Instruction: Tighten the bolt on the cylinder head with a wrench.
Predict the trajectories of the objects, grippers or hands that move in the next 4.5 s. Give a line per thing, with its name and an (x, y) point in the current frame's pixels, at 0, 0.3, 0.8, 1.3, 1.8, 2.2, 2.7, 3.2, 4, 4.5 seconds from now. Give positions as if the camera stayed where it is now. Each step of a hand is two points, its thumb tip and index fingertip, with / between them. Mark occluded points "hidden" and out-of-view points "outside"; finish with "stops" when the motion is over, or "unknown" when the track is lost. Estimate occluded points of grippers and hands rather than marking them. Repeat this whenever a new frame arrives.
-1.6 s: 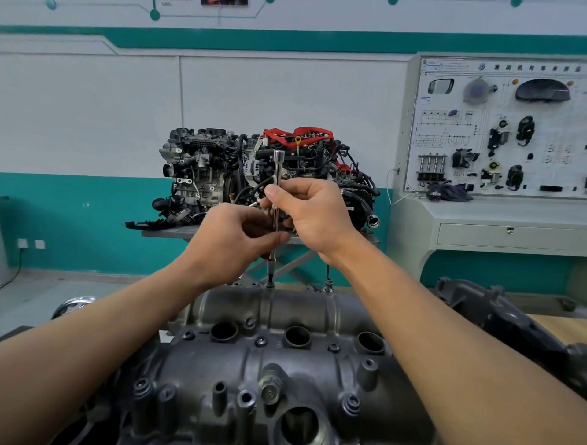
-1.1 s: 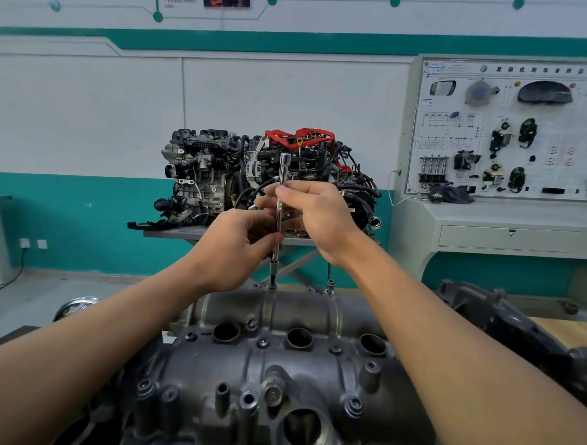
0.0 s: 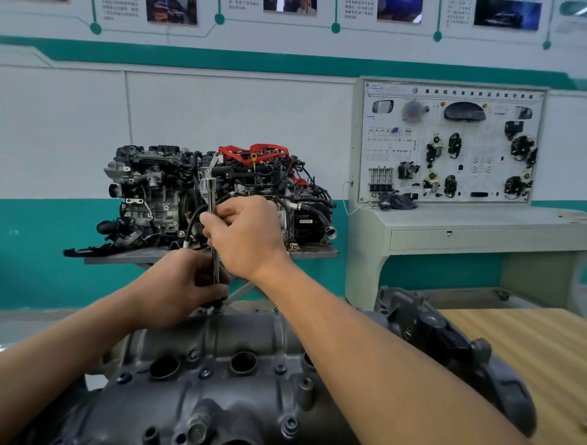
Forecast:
chrome socket extension bar with bit: (214, 243) (218, 244) (222, 224) (280, 223) (280, 236) (278, 238) (286, 237) stops
left hand: (228, 288)/(222, 289) (229, 290)/(225, 287) (221, 268)/(223, 265) (293, 268)/(285, 262) (286, 279)/(281, 277) (286, 282)/(282, 280) (295, 260)/(283, 261) (281, 254)/(292, 261) (285, 249)/(290, 255) (289, 246)/(284, 250)
right hand: (209, 213)/(213, 235) (213, 211)/(217, 232) (223, 194)/(216, 204) (272, 183)/(270, 204) (278, 196)/(270, 210) (271, 203)/(265, 215) (284, 210)/(277, 217) (282, 208)/(274, 217) (280, 211)/(273, 220) (277, 213)/(279, 216)

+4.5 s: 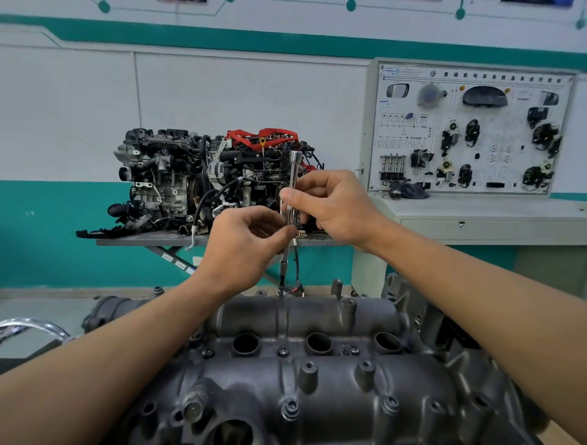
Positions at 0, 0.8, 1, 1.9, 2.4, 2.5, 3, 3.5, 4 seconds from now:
left hand: (294, 228)/(290, 232) (294, 227)/(289, 230) (284, 225)/(293, 228) (285, 221)/(300, 226) (295, 224)/(287, 231) (290, 222)/(293, 228) (299, 231)/(286, 234) (287, 227)/(300, 231) (297, 233)/(287, 239)
right hand: (283, 193)/(285, 196) (280, 197)/(282, 197) (285, 199)/(279, 201) (284, 199)/(273, 206) (281, 198)/(282, 209) (281, 198)/(278, 206) (273, 203)/(287, 218) (282, 196)/(283, 218) (273, 197)/(289, 214)

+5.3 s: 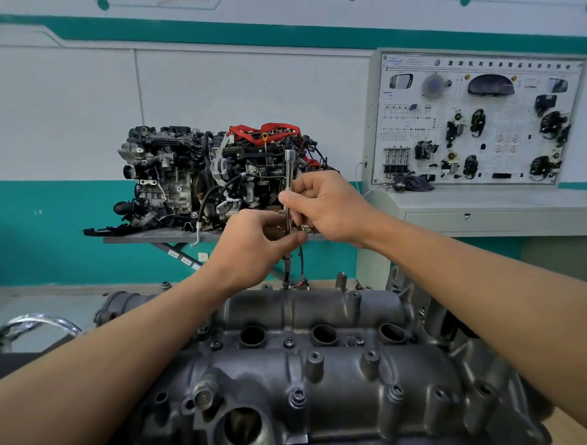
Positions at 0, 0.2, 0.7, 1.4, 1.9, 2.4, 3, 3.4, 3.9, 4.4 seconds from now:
left hand: (304, 234)/(302, 233) (301, 233)/(295, 235) (305, 232)/(303, 231) (300, 228)/(303, 229) (294, 228)/(302, 231) (304, 232)/(290, 234) (307, 239)/(298, 238) (293, 239)/(297, 237) (297, 232)/(289, 232) (290, 232)/(299, 232)
right hand: (281, 194)/(289, 212) (273, 197)/(295, 207) (280, 191)/(293, 210) (283, 190)/(295, 214) (276, 190)/(287, 206) (276, 191)/(300, 204) (278, 193)/(294, 204) (282, 192)/(284, 209) (280, 195)/(292, 205) (280, 193)/(297, 217)

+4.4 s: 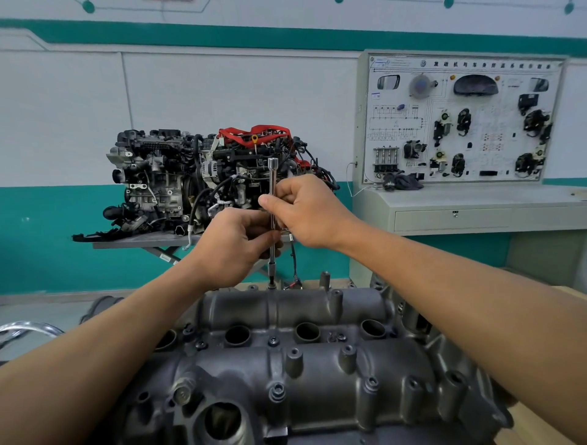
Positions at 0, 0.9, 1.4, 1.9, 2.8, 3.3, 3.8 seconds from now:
chrome socket extension bar with bit: (272, 223) (276, 225) (275, 203) (305, 228) outside outside outside
left hand: (273, 233)/(283, 233) (282, 271)/(279, 271) (274, 245)/(269, 244) (316, 286)/(314, 287) outside outside outside
right hand: (262, 196)/(280, 219) (267, 192)/(283, 217) (276, 168)/(284, 195) (285, 192)/(310, 214) outside outside outside

